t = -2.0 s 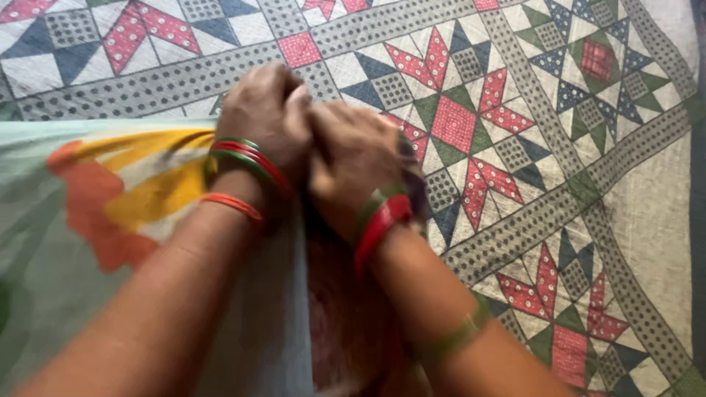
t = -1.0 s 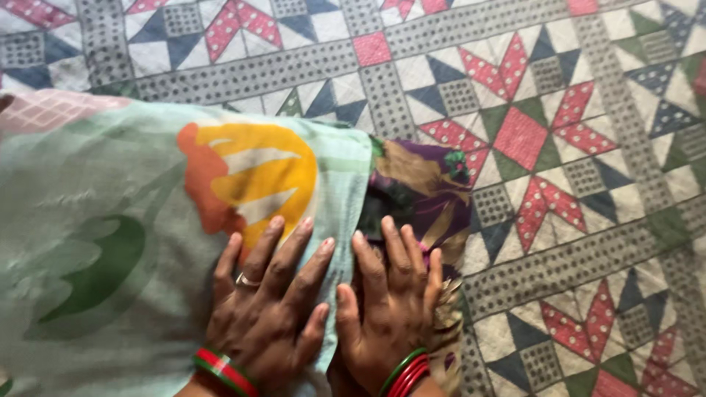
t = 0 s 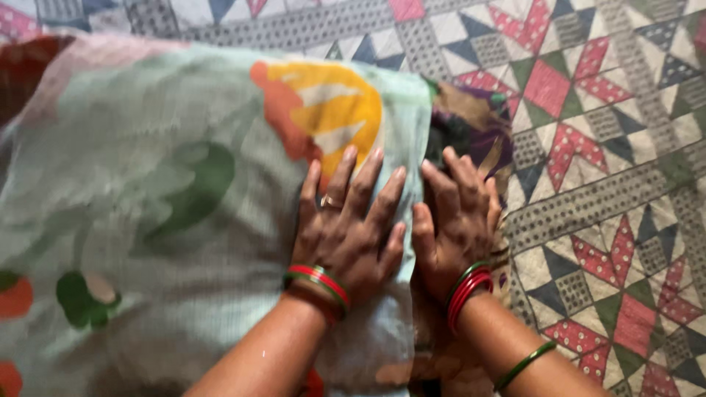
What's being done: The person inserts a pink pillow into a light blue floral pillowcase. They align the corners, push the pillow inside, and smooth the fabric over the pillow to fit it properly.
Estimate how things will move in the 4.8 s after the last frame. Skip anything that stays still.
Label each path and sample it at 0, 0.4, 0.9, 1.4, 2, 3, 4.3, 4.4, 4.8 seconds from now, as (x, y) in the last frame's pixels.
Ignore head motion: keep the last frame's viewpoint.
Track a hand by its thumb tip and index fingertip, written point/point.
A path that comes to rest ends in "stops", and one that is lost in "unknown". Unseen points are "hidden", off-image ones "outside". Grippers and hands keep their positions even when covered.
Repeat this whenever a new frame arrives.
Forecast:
light blue floral pillowcase: (210, 221) (210, 221) (210, 221) (224, 225) (215, 225) (243, 243) (237, 209) stops
pink and purple embroidered pillow: (463, 226) (463, 226) (463, 226) (463, 226) (444, 225) (468, 265) stops
left hand: (401, 226)/(400, 168) (397, 230)/(397, 176) (390, 228)/(383, 183) (415, 369)/(382, 357) (395, 356)/(378, 360) (408, 353)/(387, 350) (333, 277)/(316, 220) (333, 277)/(315, 220) (327, 274)/(312, 221)
right hand: (417, 208)/(428, 166) (419, 215)/(439, 174) (398, 382)/(425, 296) (412, 371)/(424, 292) (421, 351)/(444, 307) (415, 298)/(430, 295) (434, 205)/(441, 227) (429, 191)/(432, 211) (388, 107)/(417, 119)

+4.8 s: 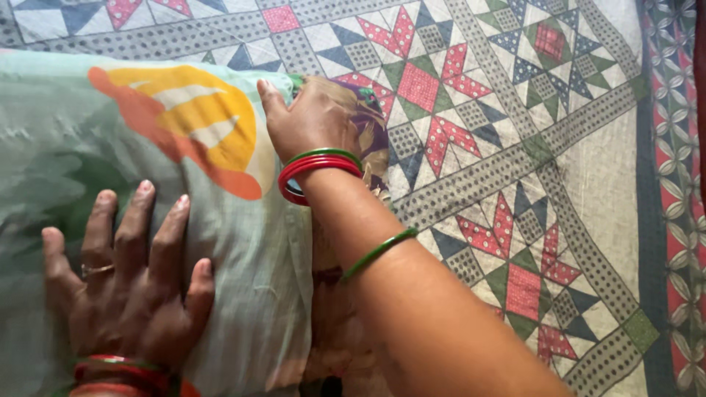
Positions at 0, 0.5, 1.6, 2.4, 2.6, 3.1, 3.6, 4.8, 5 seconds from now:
light blue floral pillowcase: (116, 210) (118, 196) (78, 221) (91, 233) (92, 223) (99, 226) (88, 239) (142, 212) (127, 219)
left hand: (203, 258)/(178, 203) (198, 263)/(173, 211) (213, 278)/(190, 219) (213, 274)/(193, 216) (213, 266)/(190, 209) (194, 255)/(164, 200) (262, 260)/(230, 203) (241, 208)/(218, 154) (233, 208)/(208, 155)
right hand: (264, 88)/(303, 103) (275, 109)/(301, 118) (295, 79)/(312, 73) (284, 167)/(329, 147) (288, 260)/(308, 254) (333, 282)/(336, 276) (329, 280)/(332, 280) (316, 86)/(333, 106) (296, 107)/(322, 114)

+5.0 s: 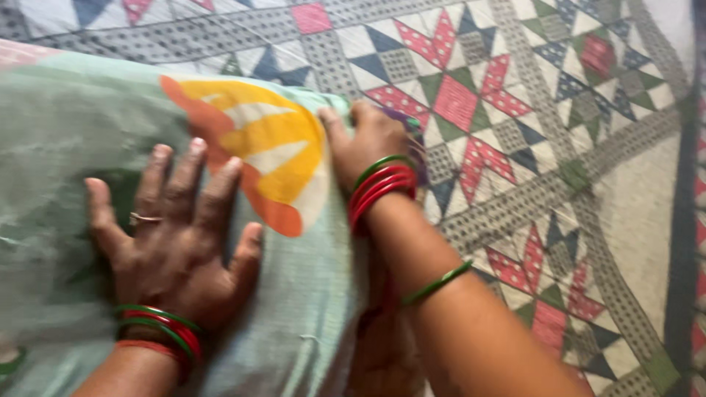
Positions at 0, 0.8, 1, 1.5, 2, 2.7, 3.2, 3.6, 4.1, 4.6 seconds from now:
light blue floral pillowcase: (132, 226) (143, 223) (154, 209) (149, 224) (136, 224) (157, 213) (156, 196) (170, 199) (179, 206) (119, 216)
pink and purple embroidered pillow: (388, 248) (388, 248) (388, 248) (388, 248) (388, 248) (388, 248) (372, 199) (380, 199) (385, 183) (365, 231)
left hand: (254, 224)/(229, 162) (303, 357)/(279, 352) (321, 361)/(282, 329) (354, 362)/(332, 359) (292, 207)/(286, 173) (273, 136)/(263, 116) (336, 85)/(281, 46) (305, 75)/(278, 70) (342, 21)/(324, 40) (348, 152)/(344, 102)
right hand: (326, 110)/(351, 120) (313, 262)/(346, 281) (345, 254)/(333, 275) (355, 266)/(349, 280) (325, 122)/(335, 149) (325, 74)/(324, 101) (367, 84)/(379, 88) (339, 95)/(350, 82) (362, 92)/(362, 84) (349, 155)/(364, 101)

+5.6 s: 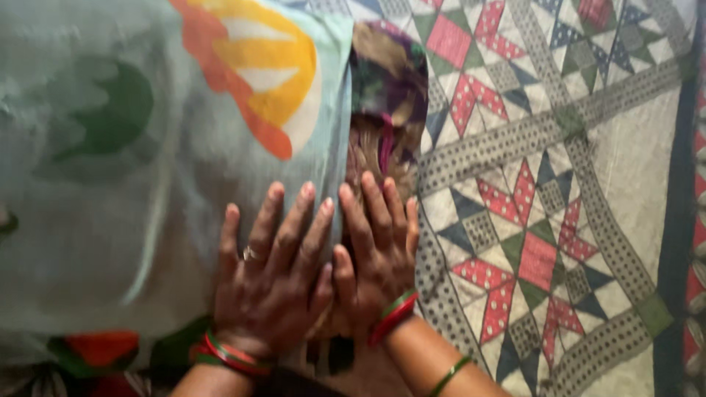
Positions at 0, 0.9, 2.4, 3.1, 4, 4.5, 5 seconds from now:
light blue floral pillowcase: (138, 160) (175, 180) (163, 187) (158, 185) (154, 176) (144, 183) (149, 183)
pink and purple embroidered pillow: (377, 182) (385, 188) (383, 200) stops
left hand: (326, 260)/(325, 203) (328, 302)/(304, 308) (283, 244)/(268, 240) (375, 277)/(361, 202) (253, 160)/(229, 84) (223, 155)/(205, 80) (231, 155)/(212, 82)
right hand: (337, 249)/(350, 190) (374, 332)/(373, 272) (306, 170)/(339, 190) (377, 164)/(370, 183) (372, 172)/(362, 185) (361, 179)/(345, 184) (304, 46)/(334, 62)

